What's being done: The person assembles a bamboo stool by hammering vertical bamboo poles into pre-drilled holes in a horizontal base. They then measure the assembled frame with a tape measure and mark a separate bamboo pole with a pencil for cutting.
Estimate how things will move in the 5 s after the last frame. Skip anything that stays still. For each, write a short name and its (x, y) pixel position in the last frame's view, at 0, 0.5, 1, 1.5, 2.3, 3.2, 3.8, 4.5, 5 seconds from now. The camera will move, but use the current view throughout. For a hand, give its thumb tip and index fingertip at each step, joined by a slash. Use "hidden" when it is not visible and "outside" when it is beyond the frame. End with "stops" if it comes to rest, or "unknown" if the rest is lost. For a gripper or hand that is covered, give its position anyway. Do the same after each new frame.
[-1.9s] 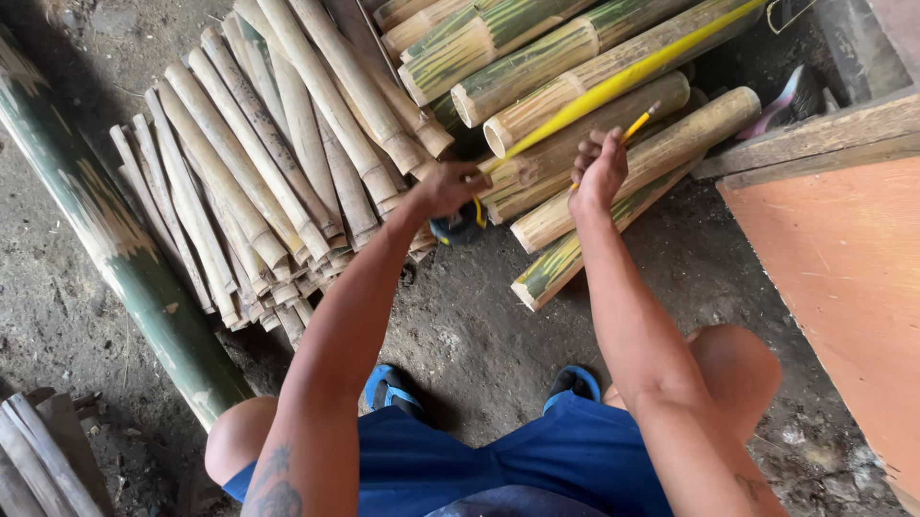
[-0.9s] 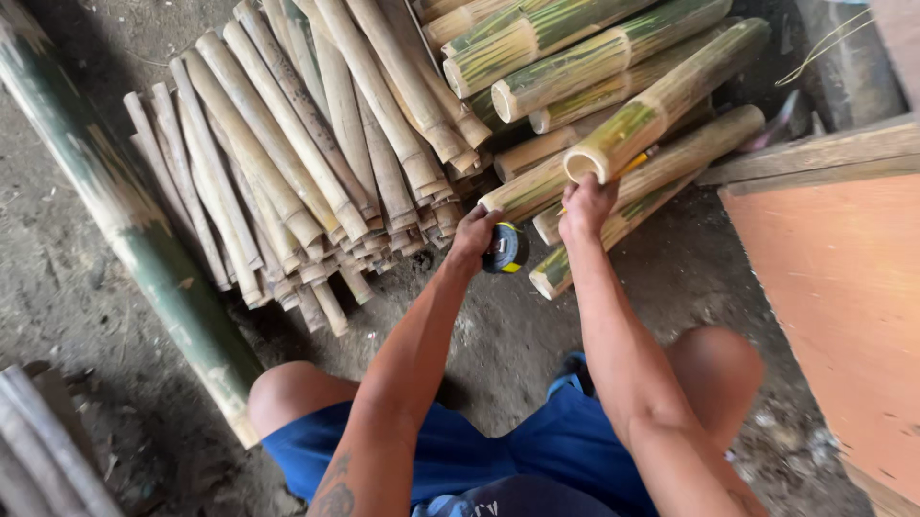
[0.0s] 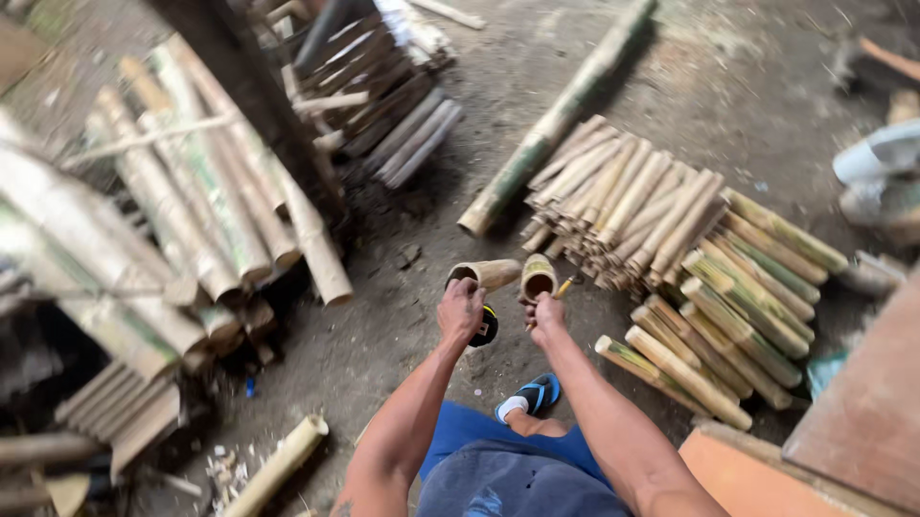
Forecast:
black and yellow tape measure: (483, 326) (409, 467) outside outside outside outside (431, 455) (438, 338) (397, 304)
yellow pencil: (563, 287) (511, 434) outside outside outside outside (527, 515) (491, 422) (415, 375)
short green-streaked bamboo tube: (486, 274) (421, 420) outside outside outside outside (543, 474) (515, 402) (499, 402)
short tan bamboo tube: (539, 276) (480, 427) outside outside outside outside stops
left hand: (480, 289)/(474, 287) (427, 419)/(422, 418) outside outside outside outside (458, 456)/(463, 478) (443, 354)/(452, 359) (401, 324)/(401, 322)
right hand: (535, 293)/(529, 289) (489, 437)/(481, 439) outside outside outside outside (521, 506)/(517, 474) (485, 397)/(482, 412) (409, 374)/(406, 373)

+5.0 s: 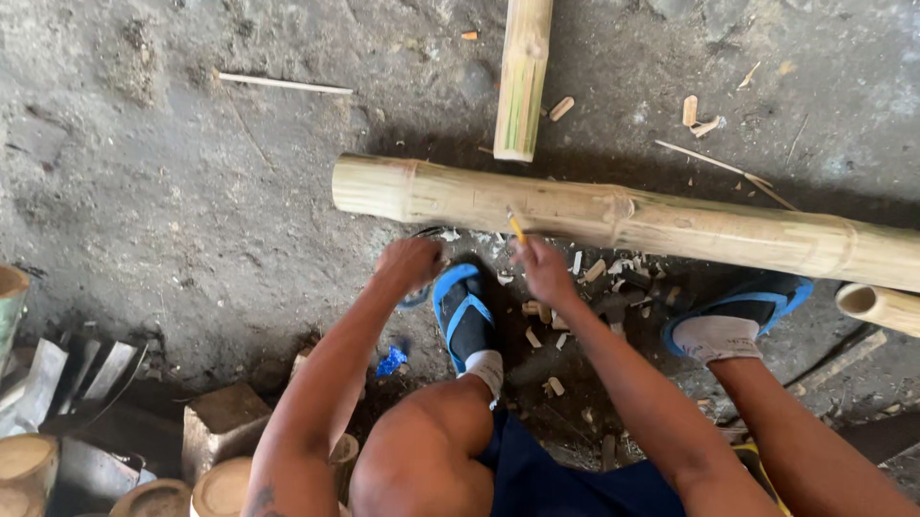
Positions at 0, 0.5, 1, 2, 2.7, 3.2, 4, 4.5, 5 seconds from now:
black and yellow tape measure: (415, 292) (417, 328) (417, 328) (417, 328) (417, 328) (417, 328) (417, 328) hidden hidden
yellow pencil: (517, 230) (558, 229) (590, 192) (687, 198) (651, 226) (653, 256) (653, 245) (688, 213) outside
short green-streaked bamboo tube: (523, 75) (523, 75) (523, 75) (523, 75) (523, 75) (523, 75) (566, 57) (619, 117) (755, 242)
long pale bamboo pole: (632, 223) (677, 237) (706, 239) (765, 245) (763, 246) (821, 256) stops
left hand: (443, 268)/(436, 264) (413, 192)/(394, 174) (414, 195)/(377, 184) (490, 215)/(468, 201) (474, 212)/(449, 188) (518, 236)/(541, 190) (573, 153)/(521, 116) (605, 233)/(589, 217) (703, 252)/(831, 199)
right hand: (522, 244)/(515, 241) (538, 240)/(539, 226) (581, 252)/(583, 195) (668, 252)/(674, 200) (636, 238)/(639, 211) (617, 241)/(620, 237) (620, 228)/(617, 226) (659, 194)/(627, 191) outside

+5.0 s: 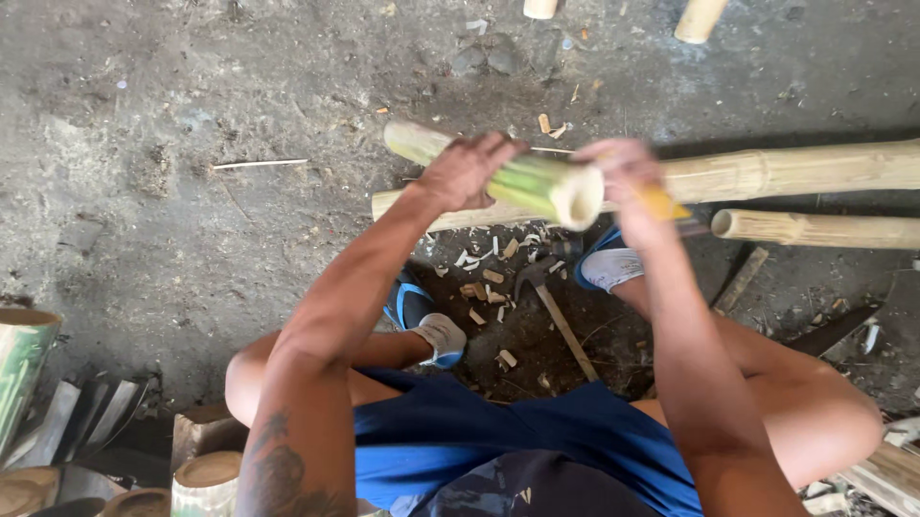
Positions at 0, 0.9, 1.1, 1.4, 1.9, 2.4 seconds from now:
yellow pencil: (661, 204) (495, 233) (492, 247) (488, 251) (489, 254) (488, 259)
short green-streaked bamboo tube: (496, 172) (498, 105) (474, 122) (446, 119) (468, 128) (460, 125)
left hand: (487, 195)/(525, 141) (484, 177)/(454, 87) (471, 194)/(443, 110) (460, 193)/(431, 109) (467, 203)/(438, 124) (475, 196)/(424, 109)
right hand: (613, 174)/(598, 155) (479, 225)/(486, 199) (475, 219)/(479, 199) stops

